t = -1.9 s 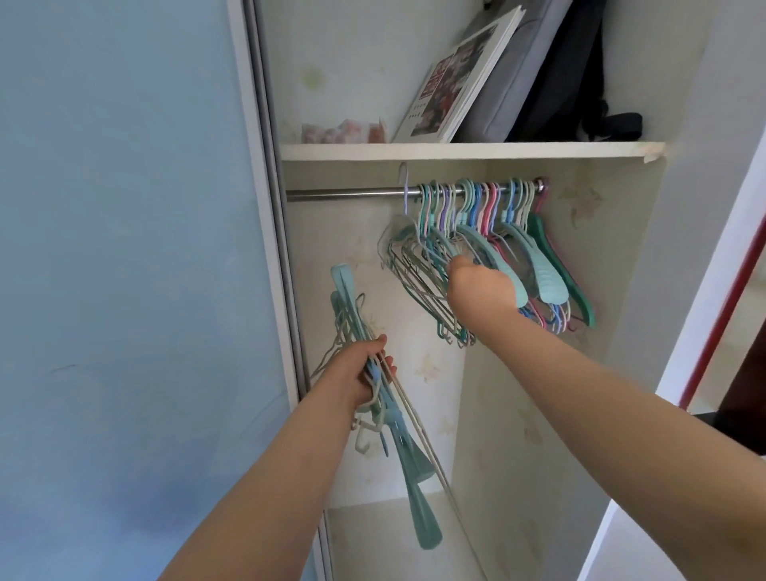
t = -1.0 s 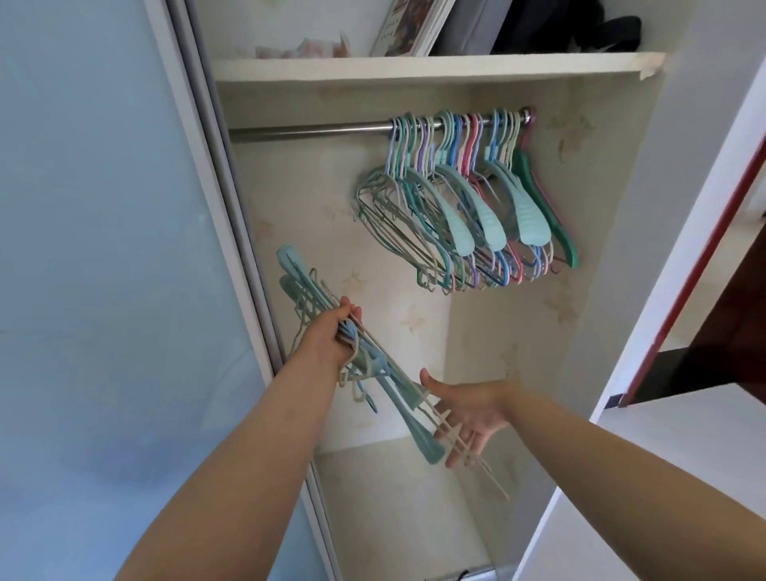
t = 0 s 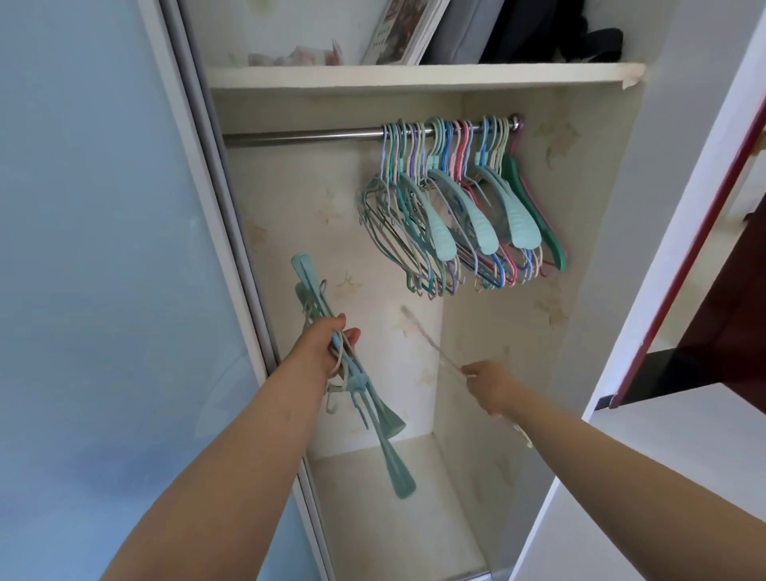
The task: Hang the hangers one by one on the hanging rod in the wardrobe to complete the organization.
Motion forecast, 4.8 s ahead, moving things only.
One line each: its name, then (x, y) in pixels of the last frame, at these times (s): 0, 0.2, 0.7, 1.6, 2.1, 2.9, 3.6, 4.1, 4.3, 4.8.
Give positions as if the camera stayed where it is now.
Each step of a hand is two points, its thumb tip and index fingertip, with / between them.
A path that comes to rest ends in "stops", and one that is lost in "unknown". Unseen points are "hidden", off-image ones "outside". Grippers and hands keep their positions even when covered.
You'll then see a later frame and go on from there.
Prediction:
bunch of hangers: (345, 362) (339, 360) (348, 339) (335, 316) (337, 332) (340, 356) (349, 372) (358, 369) (360, 372) (344, 365)
white wire hanger: (461, 371) (436, 383) (390, 254) (382, 224) (380, 224) (380, 224) (380, 224) (380, 224) (380, 224) hidden
wide mint plastic hanger: hidden hidden (369, 297) (351, 275) (341, 278) (348, 252) (416, 353) (426, 350) (415, 357) (363, 224)
left hand: (348, 320)/(349, 324) (345, 319)/(345, 323) (350, 301)/(358, 299) (324, 263)/(326, 269) (325, 288)/(324, 284) (326, 316)/(328, 330) (341, 341)/(343, 337) (351, 334)/(357, 338) (350, 329)/(356, 341) (357, 313)/(352, 327)
right hand: (473, 381)/(461, 375) (454, 372)/(437, 361) (406, 257)/(385, 233) (403, 221)/(392, 209) (403, 284)/(423, 278) (435, 258)/(433, 264) (464, 373)/(464, 360) (470, 389)/(473, 376) (456, 396)/(464, 388) (398, 245)/(395, 254)

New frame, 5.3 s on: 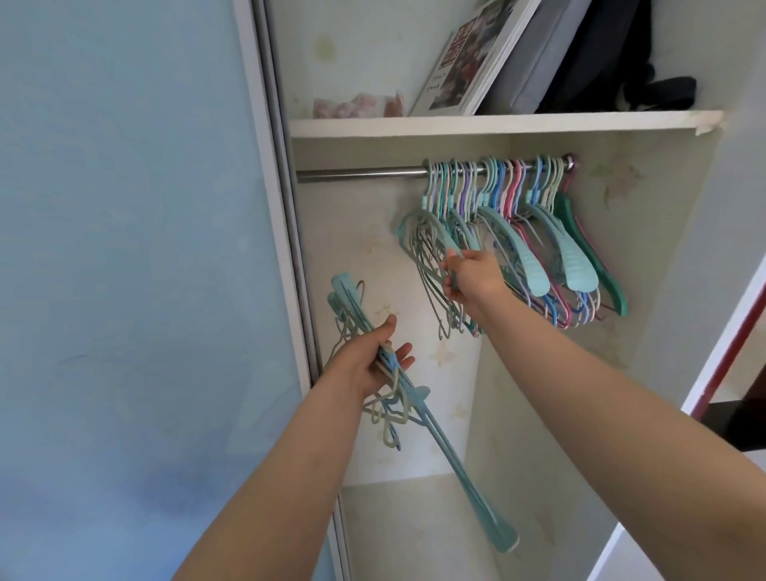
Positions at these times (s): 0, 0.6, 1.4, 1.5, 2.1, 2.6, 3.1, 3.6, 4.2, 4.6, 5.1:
bunch of hangers: (393, 377) (397, 389) (431, 469) (425, 469) (395, 457) (385, 440) (380, 413) (383, 380) (394, 405) (400, 445) (384, 448)
wide mint plastic hanger: (437, 431) (447, 414) (461, 458) (447, 458) (502, 521) (415, 366) (406, 229) (430, 244) (437, 255) stops
mint plastic hanger: hidden hidden hidden hidden (394, 447) (381, 432) (382, 409) (393, 364) (406, 368) (420, 382) (466, 469)
blue wire hanger: hidden hidden hidden hidden hidden hidden hidden (385, 424) (417, 458) (418, 466) (401, 473)
left hand: (402, 318)/(396, 334) (401, 356)/(407, 369) (457, 432)/(453, 444) (457, 435)/(449, 448) (400, 417)/(405, 441) (382, 399)/(387, 420) (381, 385)/(383, 397) (383, 350)/(386, 356) (398, 368)/(403, 375) (407, 411)/(409, 424) (390, 417)/(393, 429)
right hand: (449, 253)/(442, 262) (488, 499)/(501, 461) (411, 388)/(431, 399) (423, 385)/(432, 393) (453, 439)/(473, 456) (445, 369)/(433, 375) (435, 249)/(422, 247) (451, 264)/(447, 266) (443, 437)/(439, 445) (467, 443)/(464, 444) (494, 468)/(490, 463)

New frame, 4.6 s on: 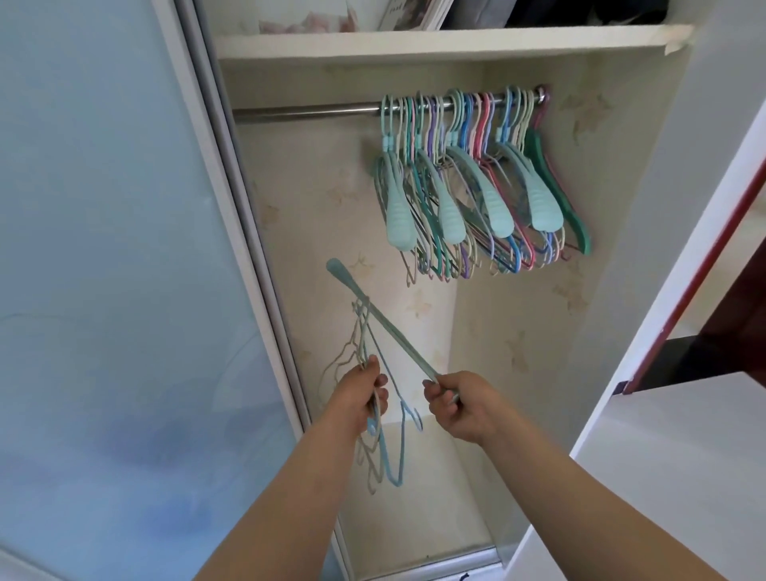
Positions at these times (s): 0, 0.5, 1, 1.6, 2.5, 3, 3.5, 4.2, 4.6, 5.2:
bunch of hangers: (371, 389) (356, 393) (336, 327) (334, 294) (337, 301) (340, 330) (355, 362) (361, 408) (348, 389) (336, 298)
mint plastic hanger: (389, 329) (437, 407) (345, 269) (382, 187) (391, 195) stops
blue wire hanger: (389, 407) (373, 414) (360, 352) (345, 305) (365, 297) (378, 319) (393, 334) (433, 374) (390, 354) (354, 178)
white wire hanger: hidden hidden hidden hidden hidden hidden hidden hidden (351, 396) (343, 298)
white wire hanger: hidden hidden hidden hidden hidden hidden hidden hidden (339, 371) (319, 286)
left hand: (377, 357)/(379, 369) (361, 365)/(364, 375) (330, 311)/(353, 302) (339, 267)/(348, 267) (364, 293)/(364, 289) (360, 323)/(367, 320) (369, 341)/(376, 342) (376, 410)/(381, 396) (353, 389)/(362, 387) (343, 289)/(348, 282)
right hand: (434, 383)/(431, 384) (461, 404)/(458, 400) (370, 282)/(371, 255) (368, 186)/(384, 165) (366, 353)/(381, 368) (415, 347)/(407, 340) (433, 381)/(423, 375) (452, 420)/(443, 406) (425, 384)/(413, 364) (382, 221)/(375, 188)

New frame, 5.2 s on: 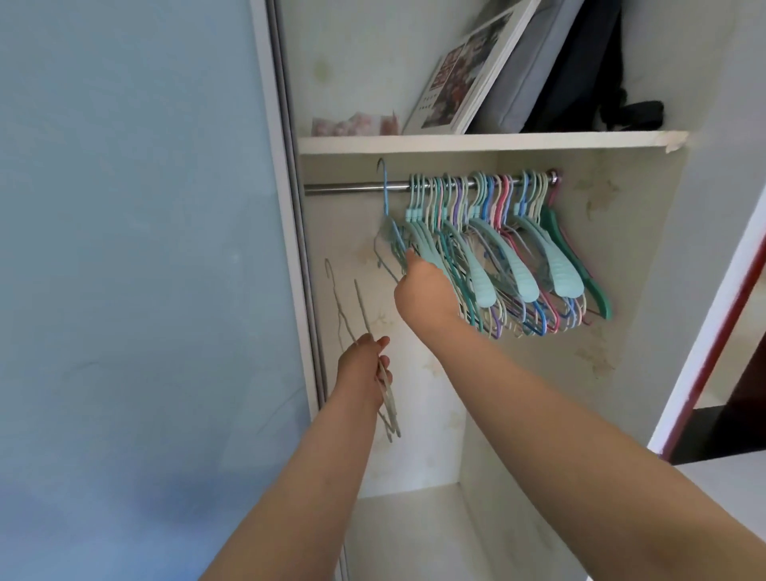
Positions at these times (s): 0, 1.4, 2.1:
blue wire hanger: (395, 246) (407, 233) (407, 233)
white wire hanger: (375, 353) (403, 262) hidden
white wire hanger: (353, 341) (342, 288) (400, 262)
left hand: (376, 345)/(380, 338) (356, 287)/(366, 273) (410, 258)/(428, 255)
right hand: (417, 283)/(410, 253) (450, 285)/(443, 270) (444, 292)/(452, 274)

